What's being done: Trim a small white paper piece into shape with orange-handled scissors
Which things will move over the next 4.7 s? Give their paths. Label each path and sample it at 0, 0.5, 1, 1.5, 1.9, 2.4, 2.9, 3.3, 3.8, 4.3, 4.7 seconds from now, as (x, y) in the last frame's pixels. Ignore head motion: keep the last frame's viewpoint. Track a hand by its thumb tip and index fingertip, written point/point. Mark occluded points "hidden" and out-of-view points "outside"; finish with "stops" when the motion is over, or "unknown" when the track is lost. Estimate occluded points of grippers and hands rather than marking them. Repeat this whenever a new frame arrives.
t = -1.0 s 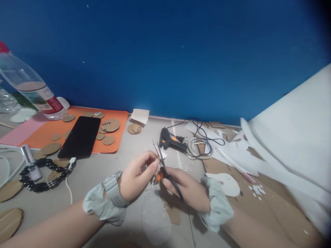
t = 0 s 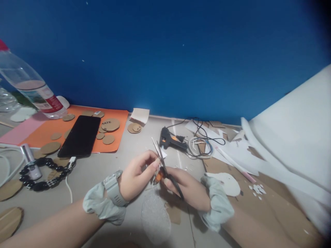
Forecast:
orange-handled scissors: (162, 163) (163, 165) (162, 165) (162, 165) (162, 165) (162, 165) (162, 165) (162, 166) (163, 166) (182, 159) (183, 157)
left hand: (158, 159)/(159, 167) (157, 160)/(156, 168) (156, 159)/(157, 166) (156, 158)/(158, 165) (157, 159)/(157, 166) (156, 159)/(157, 166) (156, 159)/(157, 166) (156, 159)/(158, 166) (156, 158)/(155, 167) (163, 168)/(163, 174) (164, 169)/(163, 174)
right hand: (161, 178)/(160, 182) (161, 179)/(163, 185) (160, 180)/(167, 185) (158, 178)/(166, 185) (159, 178)/(168, 184) (160, 178)/(168, 184) (160, 179)/(168, 186) (160, 179)/(170, 185) (159, 177)/(168, 184) (163, 167)/(166, 168) (164, 166)/(168, 167)

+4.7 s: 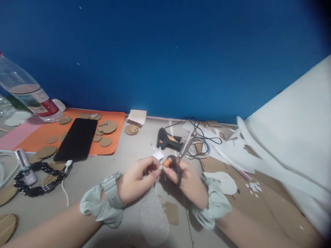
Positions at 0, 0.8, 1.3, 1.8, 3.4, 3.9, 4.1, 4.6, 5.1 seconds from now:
orange-handled scissors: (179, 158) (176, 156) (179, 153) (182, 155) (229, 165) (183, 159) stops
left hand: (161, 170)/(160, 175) (159, 168)/(161, 172) (158, 166)/(161, 170) (159, 168)/(164, 172) (140, 146)/(145, 156) (151, 156)/(149, 152) (154, 164)/(152, 159) (150, 163)/(151, 158) (150, 155)/(147, 149)
right hand: (161, 166)/(165, 168) (159, 167)/(162, 167) (160, 167)/(162, 164) (165, 167)/(166, 168) (211, 172)/(210, 172) (166, 165)/(166, 167) (170, 162)/(169, 168) (170, 162)/(169, 168) (170, 161)/(167, 163)

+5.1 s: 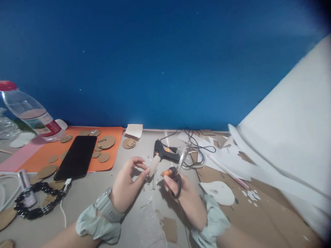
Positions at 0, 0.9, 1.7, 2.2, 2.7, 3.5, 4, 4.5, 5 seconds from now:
orange-handled scissors: (178, 169) (186, 176) (177, 174) (182, 173) (170, 172) (159, 189) stops
white paper scrap: (154, 166) (157, 183) (156, 177) (159, 181) (155, 174) (155, 176) stops
left hand: (146, 169)/(143, 163) (156, 185)/(155, 186) (142, 171)/(147, 165) (154, 178)/(151, 186) (152, 175)/(150, 189) (150, 178)/(150, 191) (150, 180)/(152, 194) stops
right hand: (165, 175)/(163, 176) (165, 180)/(166, 180) (161, 181)/(165, 186) (167, 176)/(167, 180) (172, 174)/(163, 189) (166, 210)/(159, 216) (167, 214)/(159, 219) (164, 218)/(164, 219) (167, 212)/(163, 217)

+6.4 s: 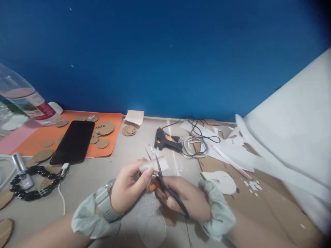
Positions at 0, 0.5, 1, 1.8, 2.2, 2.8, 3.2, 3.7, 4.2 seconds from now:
white paper scrap: (155, 165) (155, 165) (154, 164) (153, 163) (153, 163) (152, 164) (153, 165) (149, 158) (153, 170)
left hand: (152, 168)/(151, 180) (152, 168)/(152, 180) (151, 165)/(151, 180) (148, 164)/(150, 180) (148, 163)/(149, 180) (144, 161)/(150, 171) (153, 166)/(152, 176) (148, 162)/(150, 174) (156, 169)/(154, 184)
right hand: (163, 202)/(158, 198) (165, 198)/(156, 196) (164, 195)/(157, 197) (162, 196)/(152, 194) (161, 194)/(154, 195) (160, 196)/(155, 195) (162, 196)/(155, 195) (164, 196)/(152, 193) (161, 193)/(159, 195)

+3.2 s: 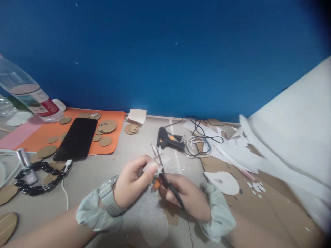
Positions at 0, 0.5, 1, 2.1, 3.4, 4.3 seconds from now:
orange-handled scissors: (162, 170) (162, 172) (163, 172) (162, 171) (179, 160) (183, 162)
white paper scrap: (156, 163) (152, 156) (156, 168) (155, 169) (158, 165) (151, 154)
left hand: (156, 164)/(154, 174) (151, 160)/(152, 172) (158, 168)/(157, 182) (156, 165)/(156, 181) (159, 165)/(162, 174) (149, 158)/(146, 149)
right hand: (165, 194)/(157, 193) (168, 194)/(155, 191) (165, 191)/(161, 193) (163, 189)/(152, 189) (165, 169)/(163, 169) (165, 168)/(168, 176)

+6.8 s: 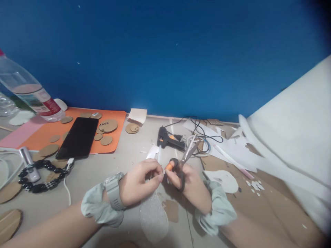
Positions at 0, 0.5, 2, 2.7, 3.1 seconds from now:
orange-handled scissors: (182, 163) (181, 163) (162, 169) stops
tiny white paper piece: (164, 172) (162, 172) (156, 162) stops
left hand: (161, 176)/(160, 182) (162, 172)/(161, 180) (155, 159)/(155, 168) stops
right hand: (164, 170)/(169, 176) (163, 173)/(167, 178) (163, 180)/(162, 191) (161, 181)/(163, 191) (160, 181)/(165, 190)

